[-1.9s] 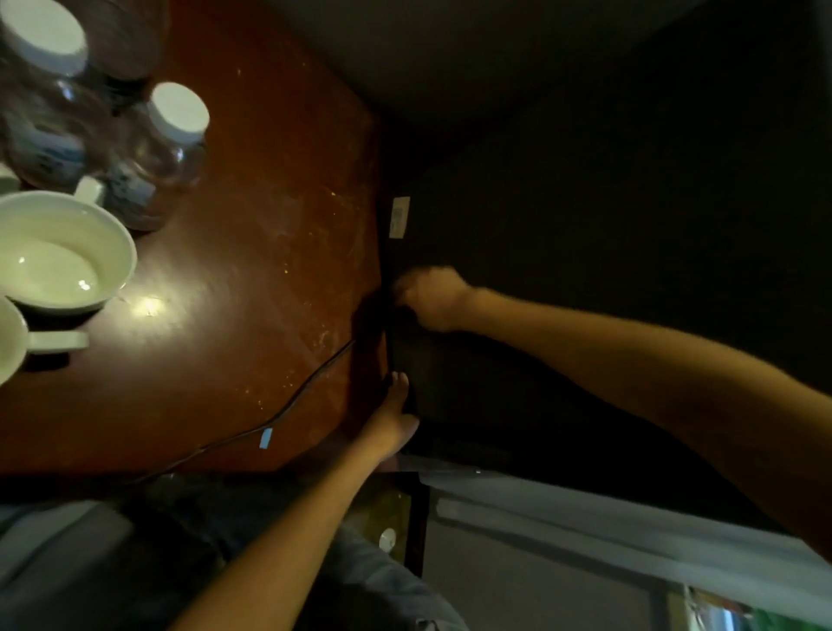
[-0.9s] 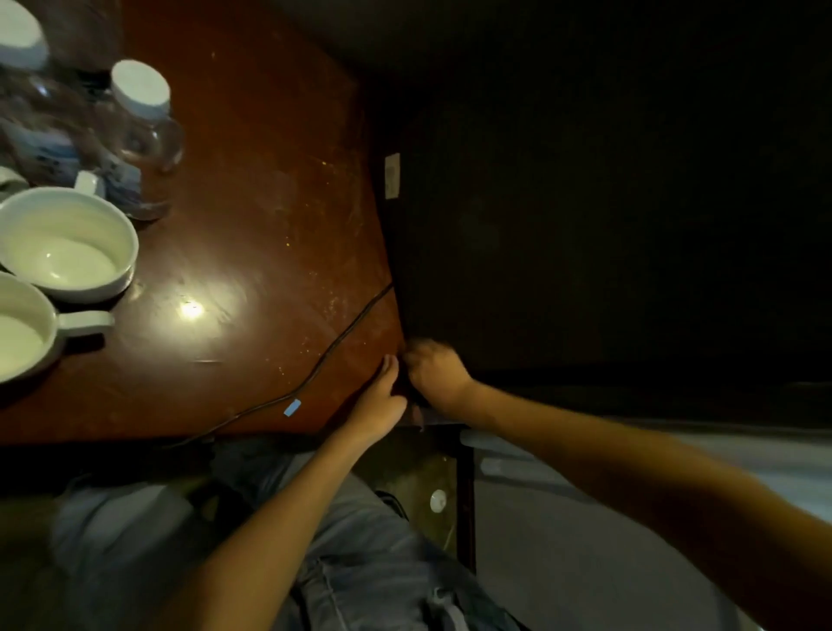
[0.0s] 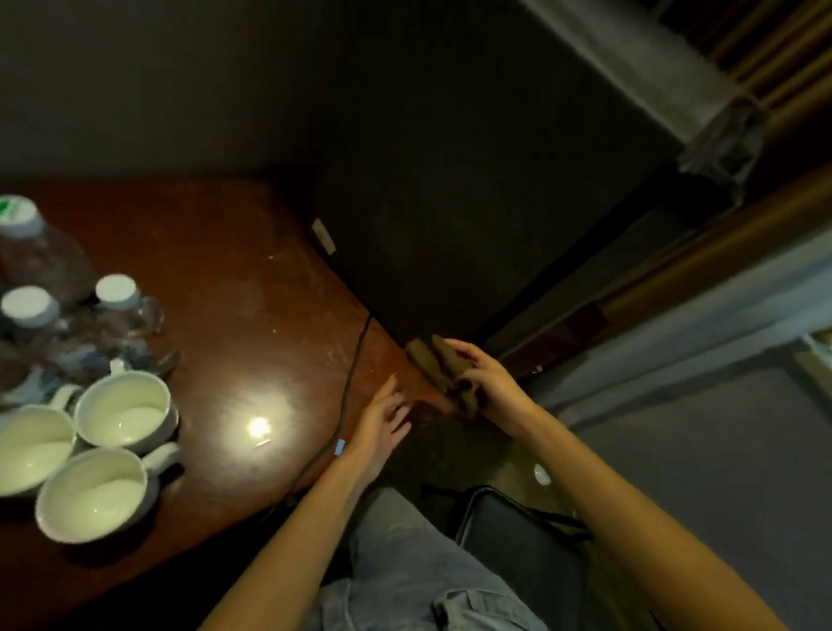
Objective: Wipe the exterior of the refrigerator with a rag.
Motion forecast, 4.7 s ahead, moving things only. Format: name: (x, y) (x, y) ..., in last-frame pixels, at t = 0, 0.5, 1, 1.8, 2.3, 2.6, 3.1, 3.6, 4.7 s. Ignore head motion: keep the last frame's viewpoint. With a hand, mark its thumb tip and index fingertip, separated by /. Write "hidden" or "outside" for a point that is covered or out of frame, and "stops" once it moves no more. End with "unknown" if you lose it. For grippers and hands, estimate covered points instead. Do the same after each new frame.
brown rag: (445, 370) (417, 393) (416, 371) (417, 343) (549, 244) (415, 302) (427, 301) (408, 327) (417, 341)
left hand: (402, 400)/(396, 379) (410, 389)/(398, 378) (416, 362)/(399, 355) (430, 353)/(408, 342) (624, 248)/(597, 201) (433, 314)/(431, 306) (428, 293)/(392, 276) (410, 330)/(389, 319) (404, 322)/(395, 326)
right hand: (452, 380)/(436, 347) (425, 401)/(417, 399) (707, 211)/(736, 189) (600, 115)/(608, 32) (602, 119)/(607, 35) (599, 118)/(604, 35) (601, 115)/(605, 33) (601, 115)/(605, 34) (624, 88)/(602, 42)

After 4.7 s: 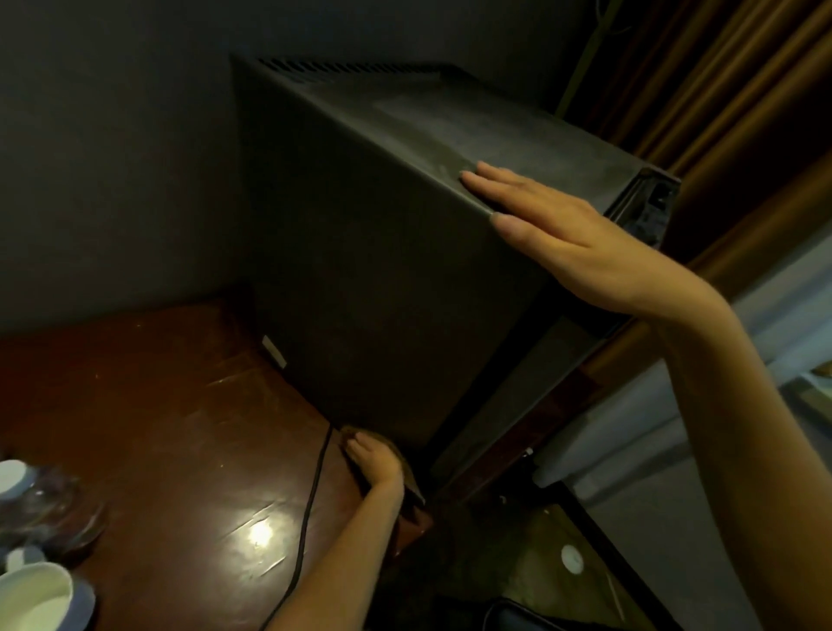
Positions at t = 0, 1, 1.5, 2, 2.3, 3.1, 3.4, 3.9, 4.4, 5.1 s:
brown rag: (380, 453) (312, 391) (401, 291) (367, 331) (316, 397) (282, 322) (293, 373) (340, 162) (268, 350) (248, 156)
left hand: (361, 435)/(356, 437) (327, 394)/(310, 391) (426, 311)/(383, 285) (384, 343)/(352, 320) (328, 401)/(319, 396) (302, 327)/(280, 321) (306, 380)/(288, 379) (356, 180)/(313, 128) (273, 347)/(274, 350) (260, 181)/(236, 156)
right hand: (490, 213)/(465, 170) (369, 136)/(352, 106) (378, 139)/(359, 107) (386, 143)/(366, 112) (311, 111)/(291, 70) (284, 94)/(271, 64) (285, 93)/(271, 65) (293, 98)/(277, 73) (278, 84)/(265, 61) (284, 80)/(269, 65)

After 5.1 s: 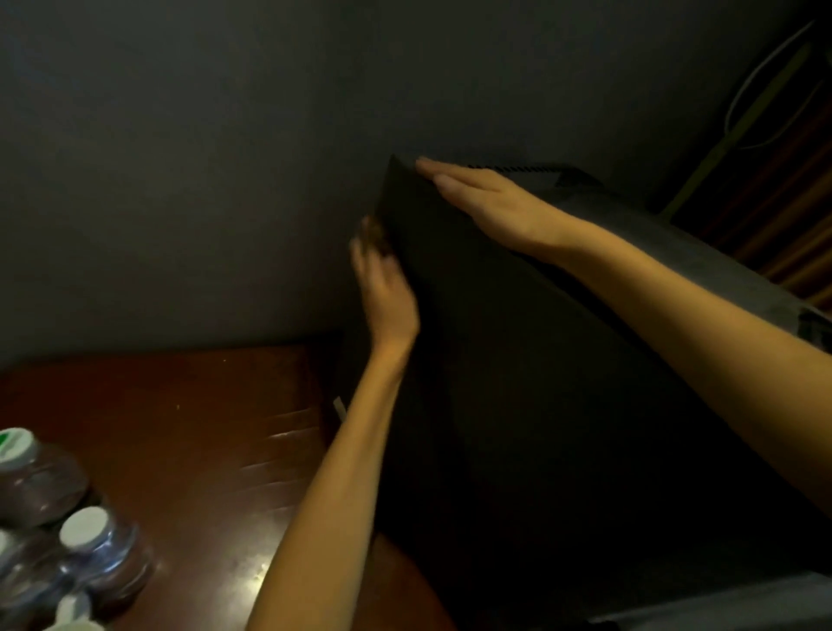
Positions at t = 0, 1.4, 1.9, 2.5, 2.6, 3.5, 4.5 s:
brown rag: (376, 238) (567, 348) (507, 312) (531, 281) (450, 220) (571, 467) (826, 563)
left hand: (382, 263)/(365, 235) (576, 346)/(619, 293) (517, 348)/(492, 295) (526, 322)/(515, 249) (454, 252)/(434, 201) (601, 505)/(555, 447) (830, 604)/(803, 516)
right hand: (442, 187)/(425, 168) (652, 265)/(600, 256) (635, 253)/(589, 247) (619, 274)/(583, 254) (597, 294)/(564, 254) (599, 294)/(563, 259) outside

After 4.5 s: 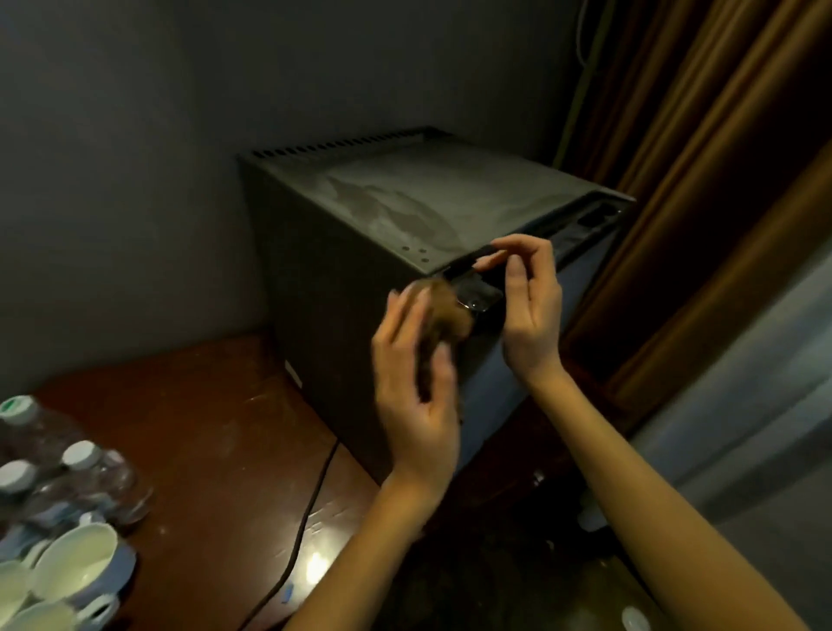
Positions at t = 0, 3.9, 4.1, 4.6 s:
brown rag: (442, 319) (415, 421) (424, 399) (438, 349)
left hand: (445, 341)/(427, 295) (415, 408)/(407, 407) (427, 387)/(416, 376) (435, 336)/(428, 325)
right hand: (509, 255)/(494, 242) (470, 296)/(457, 281) (461, 288)/(456, 293) (485, 289)/(453, 287)

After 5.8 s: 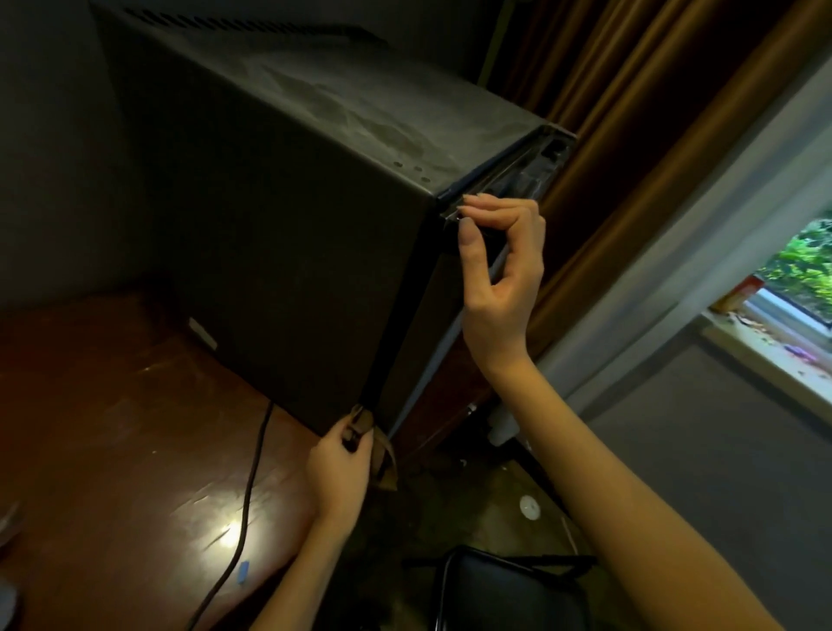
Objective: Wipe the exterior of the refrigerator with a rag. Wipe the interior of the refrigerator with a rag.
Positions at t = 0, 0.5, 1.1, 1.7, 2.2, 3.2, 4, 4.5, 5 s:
brown rag: (372, 441) (440, 308) (443, 290) (636, 381) (731, 309) (587, 143) (628, 170) (583, 171) (564, 163)
mini refrigerator door: (445, 299) (445, 299) (465, 307) (570, 324) (592, 334) (619, 273) (615, 296) stops
left hand: (369, 432)/(364, 419) (434, 279)/(421, 273) (443, 261)/(432, 249) (656, 375)/(655, 342) (747, 295)/(739, 270) (587, 207)/(566, 132) (573, 214)/(572, 167) (569, 217)/(553, 167) (565, 219)/(552, 188)
right hand: (469, 222)/(466, 216) (482, 221)/(465, 214) (442, 201)/(451, 212) (711, 292)/(703, 330) outside/(824, 318) (583, 144)/(572, 126) (621, 182)/(613, 157) (580, 174)/(567, 161) (557, 164)/(546, 155)

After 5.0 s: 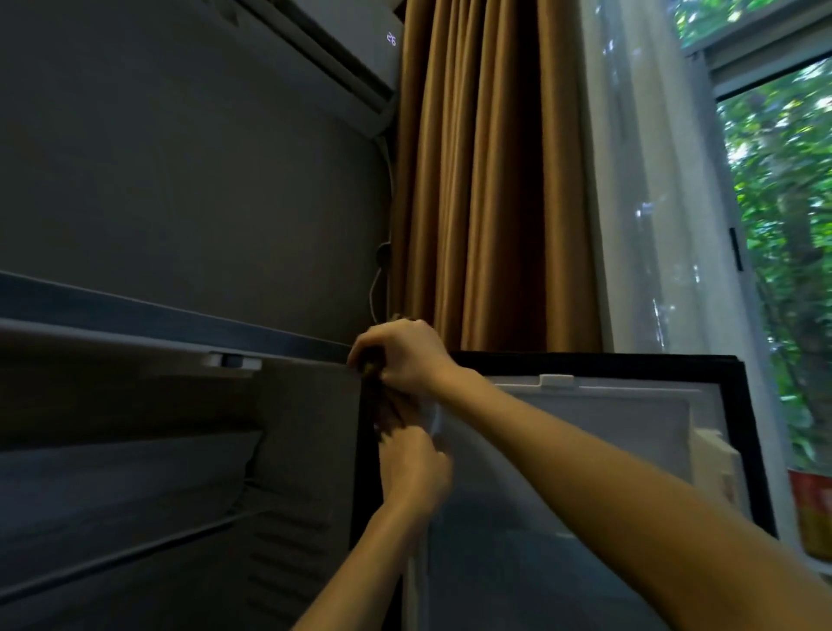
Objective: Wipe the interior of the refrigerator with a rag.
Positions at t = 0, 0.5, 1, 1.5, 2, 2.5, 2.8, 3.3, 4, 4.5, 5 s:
brown rag: (380, 364) (568, 363) (519, 362) (552, 364) (540, 368) (699, 369) (634, 364) (711, 366) (623, 300) (733, 265) (419, 365)
mini refrigerator door: (578, 527) (578, 527) (578, 527) (578, 527) (574, 536) (570, 532) (572, 531) (578, 541) (585, 546) stops
left hand: (433, 440)/(406, 412) (439, 429)/(381, 380) (436, 427)/(381, 375) (439, 429)/(383, 377) (515, 401)/(499, 341) (510, 388)/(494, 343) (509, 389)/(493, 346) (503, 394)/(494, 339) (439, 434)/(406, 381) (437, 440)/(413, 389) (445, 442)/(417, 393)
right hand: (372, 368)/(350, 360) (575, 371)/(542, 353) (521, 370)/(494, 354) (547, 371)/(526, 359) (529, 372)/(520, 355) (698, 386)/(675, 372) (618, 375)/(603, 370) (714, 384)/(678, 368) (632, 310)/(603, 278) (751, 239)/(737, 207) (424, 363)/(407, 348)

